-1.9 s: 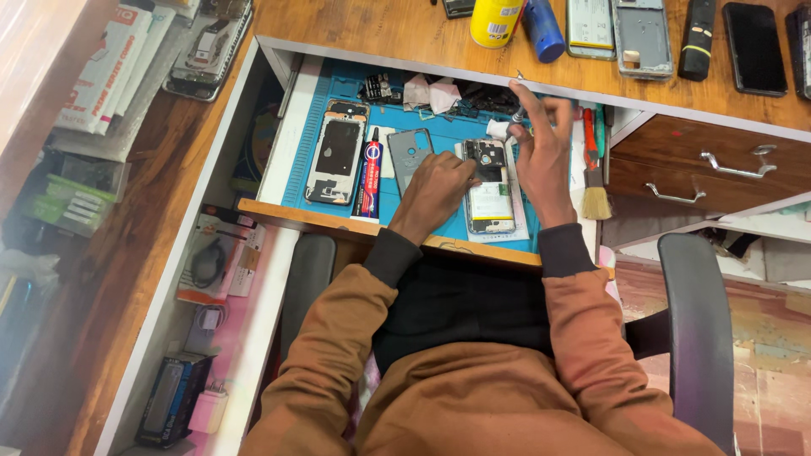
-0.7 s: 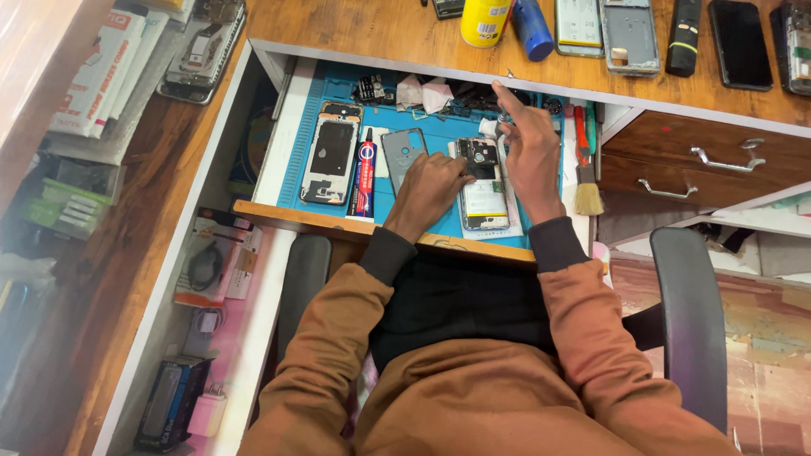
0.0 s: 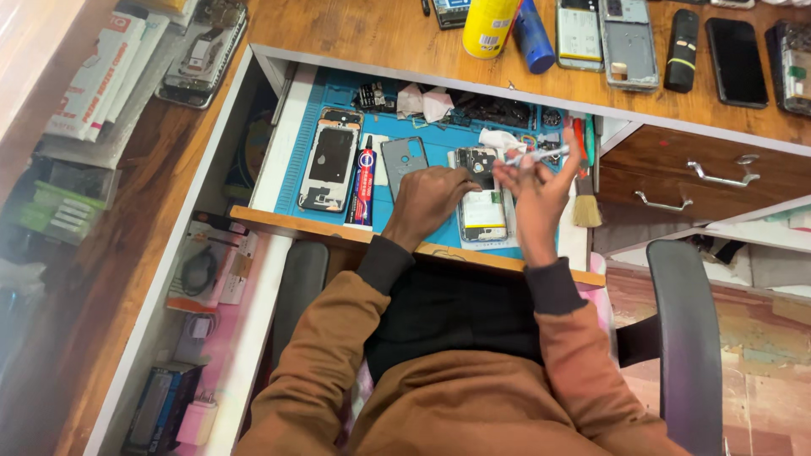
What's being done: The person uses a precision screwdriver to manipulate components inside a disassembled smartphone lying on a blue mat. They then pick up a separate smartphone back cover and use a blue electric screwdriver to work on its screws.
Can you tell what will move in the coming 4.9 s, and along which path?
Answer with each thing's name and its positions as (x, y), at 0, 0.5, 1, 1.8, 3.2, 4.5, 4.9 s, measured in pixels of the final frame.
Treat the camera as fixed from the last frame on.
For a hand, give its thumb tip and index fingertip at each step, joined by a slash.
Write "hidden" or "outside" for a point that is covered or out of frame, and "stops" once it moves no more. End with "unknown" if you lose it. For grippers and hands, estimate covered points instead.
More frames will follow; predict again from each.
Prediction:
silver-blue precision screwdriver: (535, 156) (518, 166) (512, 169) (512, 169) (537, 220) (523, 223) (511, 224)
right hand: (527, 156)/(567, 129) (511, 171)/(555, 135) (499, 174)/(540, 136) (500, 174)/(537, 138) (528, 222)/(561, 189) (521, 226)/(542, 190) (523, 228)/(506, 202)

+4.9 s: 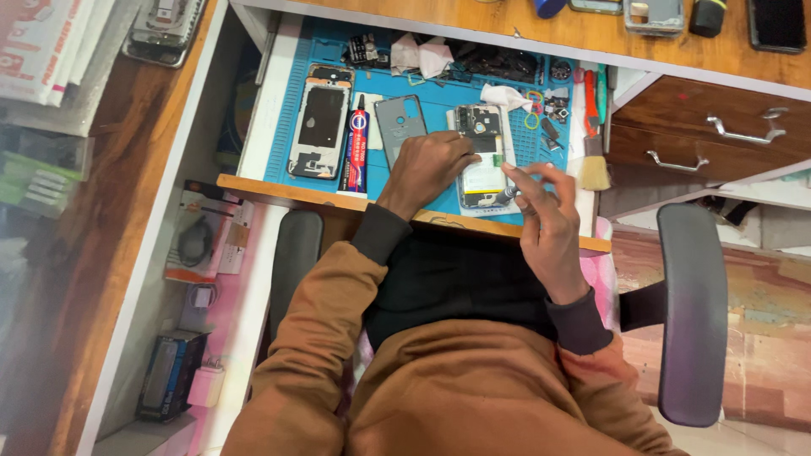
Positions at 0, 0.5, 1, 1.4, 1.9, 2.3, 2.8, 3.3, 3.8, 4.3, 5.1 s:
silver-blue precision screwdriver: (512, 190) (511, 190) (512, 188) (512, 187) (535, 156) (536, 156) (540, 157) (535, 158) (526, 169) stops
left hand: (478, 159)/(466, 156) (479, 161)/(467, 155) (477, 160)/(465, 155) (479, 162)/(468, 158) (490, 181)/(482, 171) (492, 181)/(482, 171) (490, 177)/(486, 168) (489, 180)/(484, 171) (474, 157)/(472, 148) (477, 162)/(472, 156) (477, 189)/(481, 187)
right hand: (525, 194)/(507, 167) (511, 196)/(514, 160) (523, 191)/(508, 161) (512, 189)/(509, 156) (526, 160)/(571, 121) (527, 158)/(570, 119) (530, 160)/(575, 122) (524, 161)/(569, 121) (519, 166)/(554, 127) (521, 167)/(555, 131) (512, 168)/(545, 132)

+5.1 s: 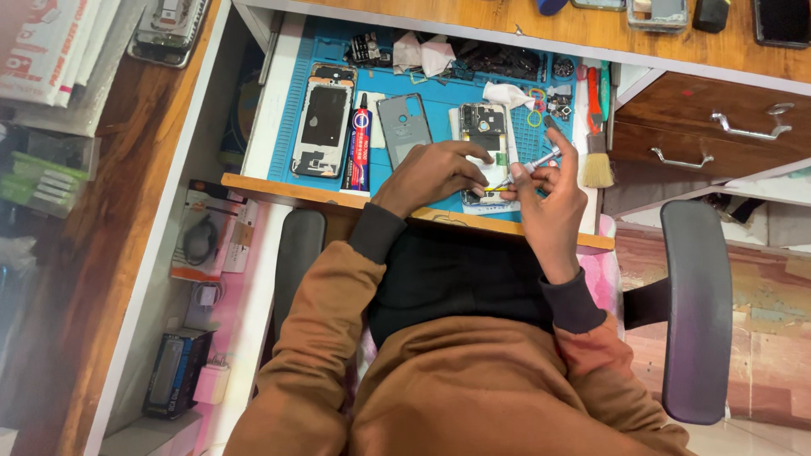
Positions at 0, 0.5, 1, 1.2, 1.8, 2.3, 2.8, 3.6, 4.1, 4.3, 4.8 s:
silver-blue precision screwdriver: (528, 168) (528, 168) (527, 169) (525, 170) (528, 168) (492, 185) (501, 184) (501, 178) (504, 176) (500, 176) (519, 153)
left hand: (479, 188)/(483, 185) (478, 195)/(480, 194) (477, 197)/(478, 193) (477, 195)/(478, 193) (478, 198)/(478, 193) (478, 192)/(476, 190) (477, 193)/(477, 182) (477, 176)/(473, 170) (476, 160)/(474, 152) (475, 166)/(472, 158) (476, 173)/(475, 164)
right hand: (514, 167)/(547, 130) (514, 170)/(550, 125) (512, 169)/(549, 125) (510, 170)/(547, 128) (512, 168)/(551, 124) (500, 194)/(488, 164) (512, 186)/(503, 152) (502, 183)/(503, 152) (508, 178)/(497, 144) (501, 180)/(501, 146) (504, 157)/(553, 115)

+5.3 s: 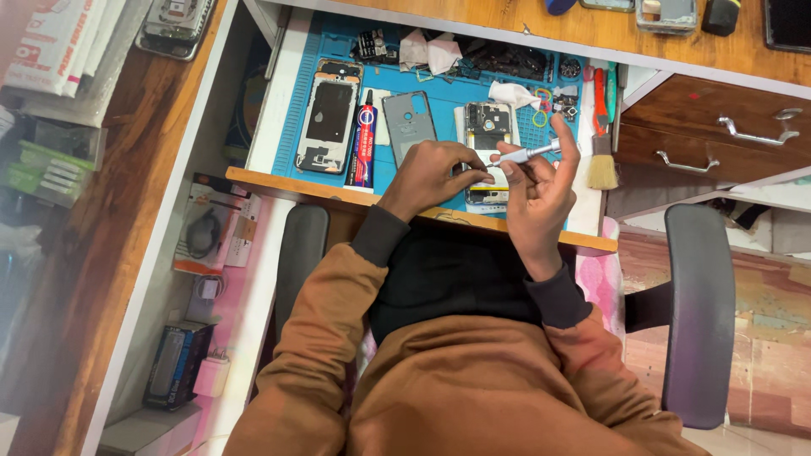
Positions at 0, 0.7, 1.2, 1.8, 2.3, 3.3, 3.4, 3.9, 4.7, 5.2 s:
silver-blue precision screwdriver: (522, 156) (522, 158) (518, 160) (501, 168) (493, 171) (499, 165) (500, 165) (498, 167) (479, 179) (478, 180)
left hand: (488, 180)/(479, 166) (485, 176)/(483, 167) (487, 177)/(482, 167) (470, 166)/(473, 143) (469, 167)/(472, 145) (468, 165)/(473, 147) (469, 165)/(474, 146) (471, 165)/(474, 146) (468, 165)/(472, 147) (406, 100)/(407, 86)
right hand: (505, 162)/(557, 119) (507, 162)/(557, 123) (505, 165)/(553, 125) (497, 174)/(515, 128) (488, 178)/(498, 134) (475, 168)/(520, 122) (476, 168)/(521, 122) (474, 172)/(517, 126) (480, 181)/(471, 152) (493, 182)/(470, 153)

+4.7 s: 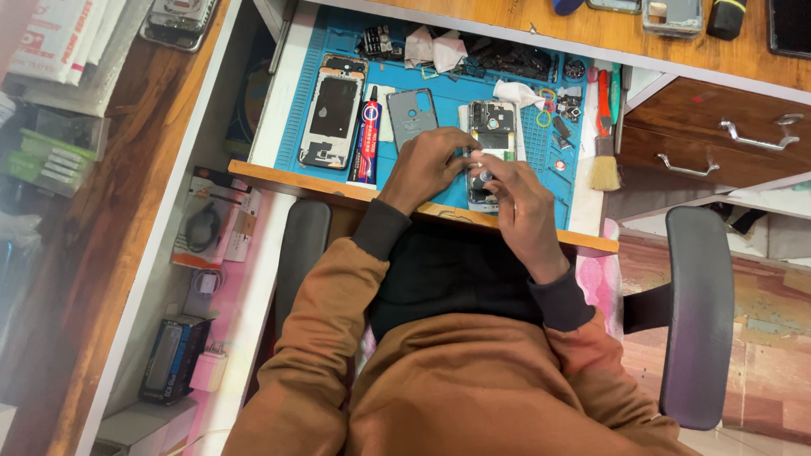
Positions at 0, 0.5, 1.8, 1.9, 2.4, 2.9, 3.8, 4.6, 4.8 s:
silver-blue precision screwdriver: (485, 177) (484, 179) (477, 178) (476, 178) (450, 154) (427, 134) (434, 95) (456, 103) (458, 103)
left hand: (473, 164)/(478, 146) (414, 97)/(415, 82) (375, 92)/(373, 81) (376, 94)/(375, 83) (381, 101)/(381, 90) (383, 101)/(383, 90) (386, 103)/(385, 94) (424, 130)/(418, 124) (425, 129)/(419, 124)
right hand: (486, 179)/(478, 149) (499, 181)/(478, 150) (490, 182)/(471, 152) (485, 178)/(464, 147) (454, 151)/(463, 108) (429, 138)/(431, 92) (436, 91)/(447, 50) (458, 100)/(476, 67) (461, 100)/(480, 66)

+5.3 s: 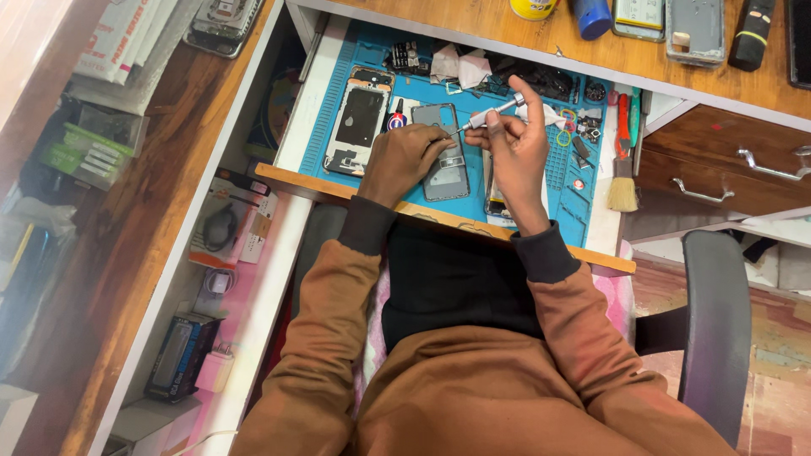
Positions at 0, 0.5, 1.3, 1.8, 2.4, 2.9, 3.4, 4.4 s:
silver-blue precision screwdriver: (487, 117) (485, 116) (483, 116) (485, 116) (484, 118) (544, 159) (581, 186) (589, 201)
left hand: (453, 143)/(445, 137) (451, 143)/(446, 137) (453, 144)/(447, 137) (454, 146)/(447, 138) (453, 146)/(446, 138) (463, 159)/(455, 154) (502, 205)/(498, 196) (504, 200)/(506, 195)
right hand: (490, 113)/(511, 80) (486, 116)/(510, 79) (482, 116)/(510, 74) (487, 116)/(513, 73) (486, 118)/(512, 77) (541, 164)/(568, 129) (577, 188)/(609, 159) (582, 202)/(628, 169)

